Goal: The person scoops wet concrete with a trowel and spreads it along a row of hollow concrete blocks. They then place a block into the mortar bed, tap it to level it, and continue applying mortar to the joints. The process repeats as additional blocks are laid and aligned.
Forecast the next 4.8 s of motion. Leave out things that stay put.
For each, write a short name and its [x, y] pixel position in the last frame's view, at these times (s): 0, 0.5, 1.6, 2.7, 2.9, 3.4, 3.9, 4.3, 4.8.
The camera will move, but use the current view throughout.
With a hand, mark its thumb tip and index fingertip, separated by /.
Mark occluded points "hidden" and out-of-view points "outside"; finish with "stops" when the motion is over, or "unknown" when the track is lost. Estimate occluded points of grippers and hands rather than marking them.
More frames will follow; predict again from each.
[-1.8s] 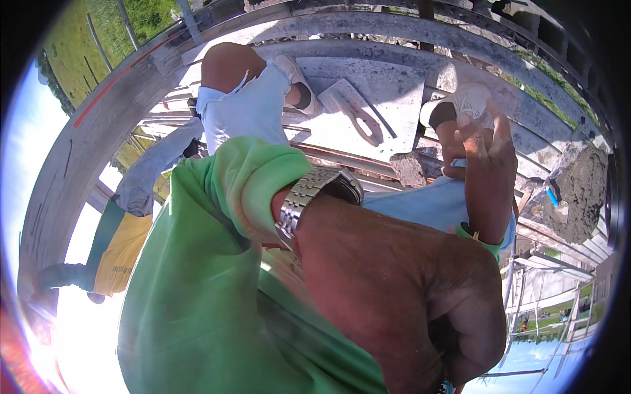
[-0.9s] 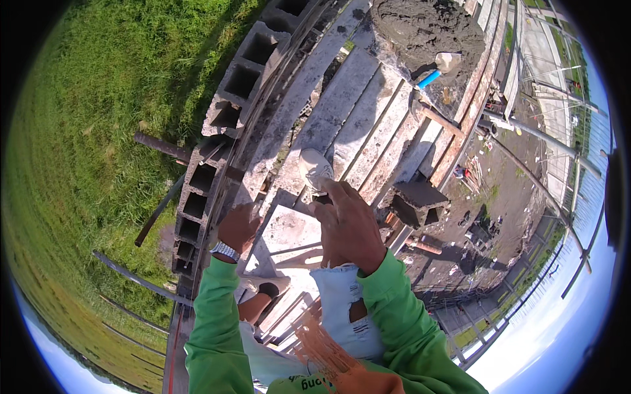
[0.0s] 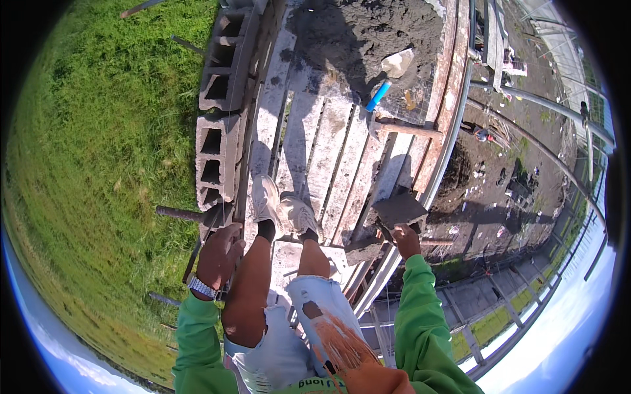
trowel with blue handle: [390, 75] [390, 75] [397, 80] [451, 75] [447, 48] [429, 89] [415, 77] [407, 88] [405, 83]
left hand: [242, 244]/[237, 227] [315, 224]/[307, 210] [275, 140]/[274, 111] [259, 161]/[257, 134] [246, 167]/[246, 141] [254, 151]/[260, 122] [234, 157]/[225, 133] [231, 158]/[220, 134] [233, 176]/[224, 149]
right hand: [393, 232]/[396, 226] [381, 238]/[384, 233] [391, 91]/[390, 93] [454, 106]/[460, 99] [458, 64]/[463, 69] [425, 107]/[434, 101] [410, 90]/[413, 91] [406, 98]/[420, 92] [402, 98]/[405, 99]

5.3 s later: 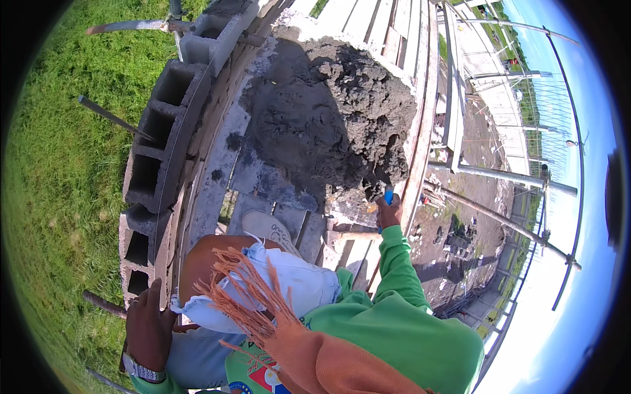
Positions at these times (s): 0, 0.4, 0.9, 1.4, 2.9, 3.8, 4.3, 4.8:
trowel with blue handle: [385, 185] [402, 186] [378, 171] [382, 178] [290, 132] [373, 186] [275, 123] [182, 99]
left hand: [171, 316]/[157, 283] [184, 315]/[176, 276] [178, 310]/[162, 274] [187, 309]/[168, 277] [183, 354]/[155, 327] [177, 331]/[156, 299] [175, 340]/[149, 312] [171, 347]/[142, 319]
right hand: [377, 198]/[385, 196] [383, 218]/[398, 209] [366, 186]/[370, 186] [378, 195]/[379, 197] [283, 184]/[292, 167] [366, 202]/[364, 200] [278, 140]/[274, 139] [172, 124]/[182, 116]

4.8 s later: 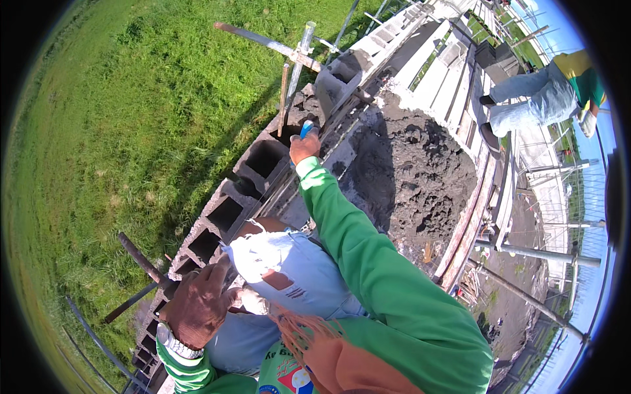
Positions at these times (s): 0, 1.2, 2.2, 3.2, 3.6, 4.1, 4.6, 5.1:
trowel with blue handle: [310, 118] [337, 123] [337, 83] [459, 183] [422, 227] [420, 226] [451, 223] [396, 142]
left hand: [243, 291]/[226, 256] [258, 272]/[249, 238] [265, 265]/[252, 229] [233, 268]/[244, 230] [247, 270]/[250, 235] [245, 264]/[243, 232] [259, 260]/[255, 225] [252, 273]/[234, 244]
right hand: [295, 133]/[304, 131] [361, 149]/[357, 130] [368, 97]/[361, 89] [474, 202]/[472, 193] [414, 249]/[422, 243] [414, 245]/[416, 247] [450, 243]/[447, 244] [428, 159]/[425, 156]

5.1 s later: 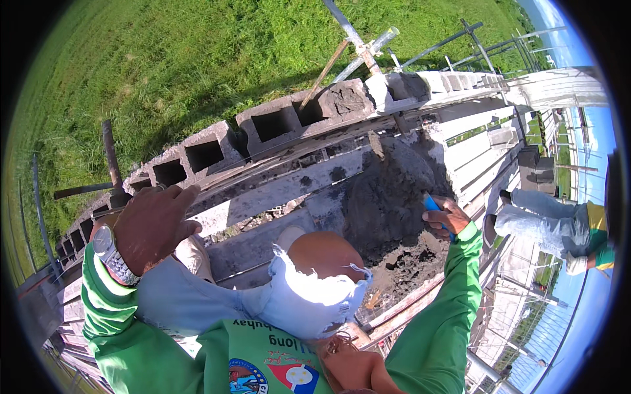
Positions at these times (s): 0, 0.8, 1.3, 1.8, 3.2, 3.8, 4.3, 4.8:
trowel with blue handle: [409, 183] [387, 97] [367, 125] [364, 117] [417, 264] [377, 318] [398, 310] [379, 292]
left hand: [191, 230]/[191, 190] [189, 265]/[184, 216] [225, 273]/[226, 228] [212, 268]/[216, 225] [194, 230]/[224, 196] [193, 228]/[219, 194] [193, 230]/[212, 192] [208, 227]/[233, 189]
right hand: [429, 218]/[428, 213] [397, 134]/[406, 120] [358, 161]/[373, 153] [372, 160]/[380, 142] [412, 286]/[421, 280] [356, 324]/[357, 325] [373, 316]/[376, 318] [349, 313]/[360, 315]

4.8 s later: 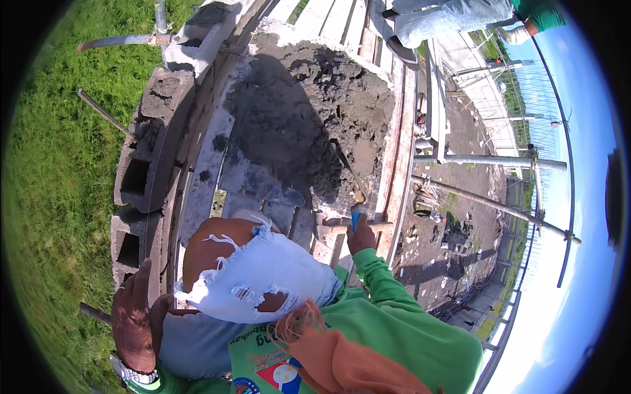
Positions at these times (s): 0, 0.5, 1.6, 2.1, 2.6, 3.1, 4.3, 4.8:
trowel with blue handle: [355, 185] [344, 156] [175, 143] [134, 111] [355, 206] [333, 161] [143, 136] [168, 126]
left hand: [165, 303]/[146, 265] [165, 305]/[146, 272] [197, 360]/[155, 337] [216, 371]/[167, 347] [155, 296]/[136, 264] [156, 300]/[138, 273] [186, 352]/[150, 331] [182, 340]/[150, 320]
right hand: [350, 224]/[361, 217] [345, 170]/[345, 176] [233, 127]/[231, 116] [177, 92]/[179, 85] [352, 228]/[353, 228] [334, 173]/[337, 178] [179, 105]/[157, 98] [209, 145]/[203, 123]

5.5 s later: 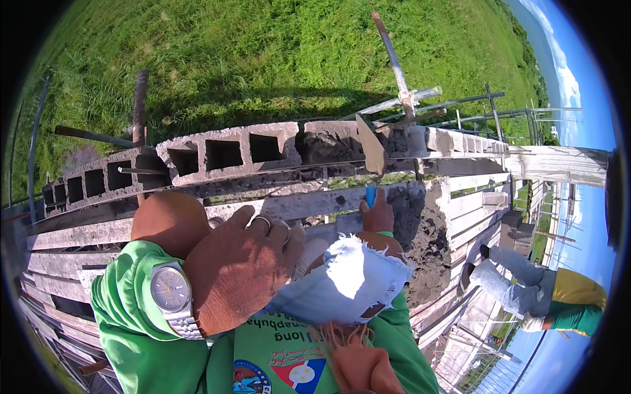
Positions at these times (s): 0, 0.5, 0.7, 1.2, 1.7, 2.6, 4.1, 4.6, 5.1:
trowel with blue handle: [372, 158] [329, 149] [354, 167] [357, 290] [384, 275] [430, 219] [388, 176] [364, 161] [394, 156]
left hand: [275, 275]/[292, 230] [286, 272]/[299, 226] [286, 271]/[304, 220] [276, 231]/[307, 199] [294, 223]/[307, 188] [302, 245]/[310, 208] [304, 259]/[319, 216] [306, 264]/[324, 224] [291, 275]/[310, 234]
right hand: [360, 201]/[374, 190] [326, 195]/[341, 177] [345, 217]/[359, 205] [343, 292]/[340, 296] [375, 279]/[373, 282] [434, 260]/[434, 253] [389, 211]/[398, 210] [354, 199]/[363, 201] [395, 189]/[405, 188]

